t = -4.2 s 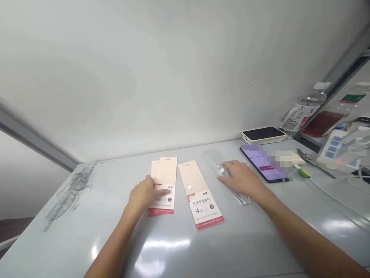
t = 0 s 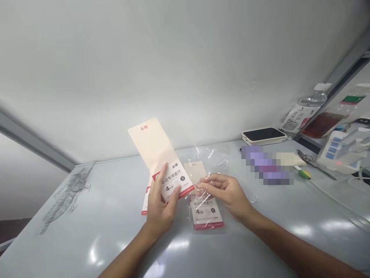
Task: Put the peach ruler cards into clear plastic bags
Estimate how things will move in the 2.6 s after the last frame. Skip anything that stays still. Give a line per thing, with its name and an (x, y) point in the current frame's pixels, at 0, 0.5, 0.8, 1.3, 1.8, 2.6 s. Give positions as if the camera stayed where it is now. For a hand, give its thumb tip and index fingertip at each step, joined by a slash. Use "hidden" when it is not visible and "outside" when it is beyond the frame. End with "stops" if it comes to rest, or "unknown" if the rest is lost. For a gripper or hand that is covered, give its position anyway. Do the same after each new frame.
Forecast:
peach ruler card: (162, 160) (173, 162) (171, 161) (182, 170) (187, 183) (186, 200)
clear plastic bag: (209, 185) (206, 183) (205, 187) (204, 185) (211, 186) (203, 175)
left hand: (178, 190)/(166, 167) (183, 193)/(176, 168) (182, 192)/(173, 168) (191, 201)/(185, 174) (180, 209)/(187, 209) (174, 179)/(162, 164)
right hand: (202, 187)/(200, 185) (204, 185)/(198, 185) (203, 184)/(196, 184) (203, 183)/(192, 178) (204, 179)/(199, 179) (198, 193)/(194, 188)

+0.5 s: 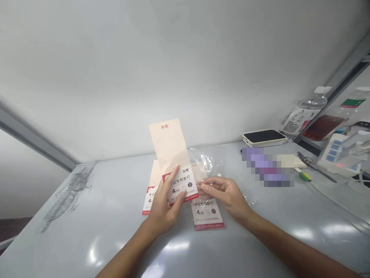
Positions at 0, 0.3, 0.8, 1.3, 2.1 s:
peach ruler card: (174, 162) (172, 162) (183, 171) (188, 184) (187, 200)
clear plastic bag: (207, 184) (206, 187) (205, 185) (211, 187) (204, 176)
left hand: (184, 193)/(177, 168) (182, 192)/(174, 168) (191, 202)/(186, 175) (180, 209)/(188, 210) (175, 179)/(163, 165)
right hand: (205, 186)/(199, 186) (204, 184)/(197, 185) (203, 183)/(193, 179) (205, 180)/(200, 179) (199, 194)/(195, 189)

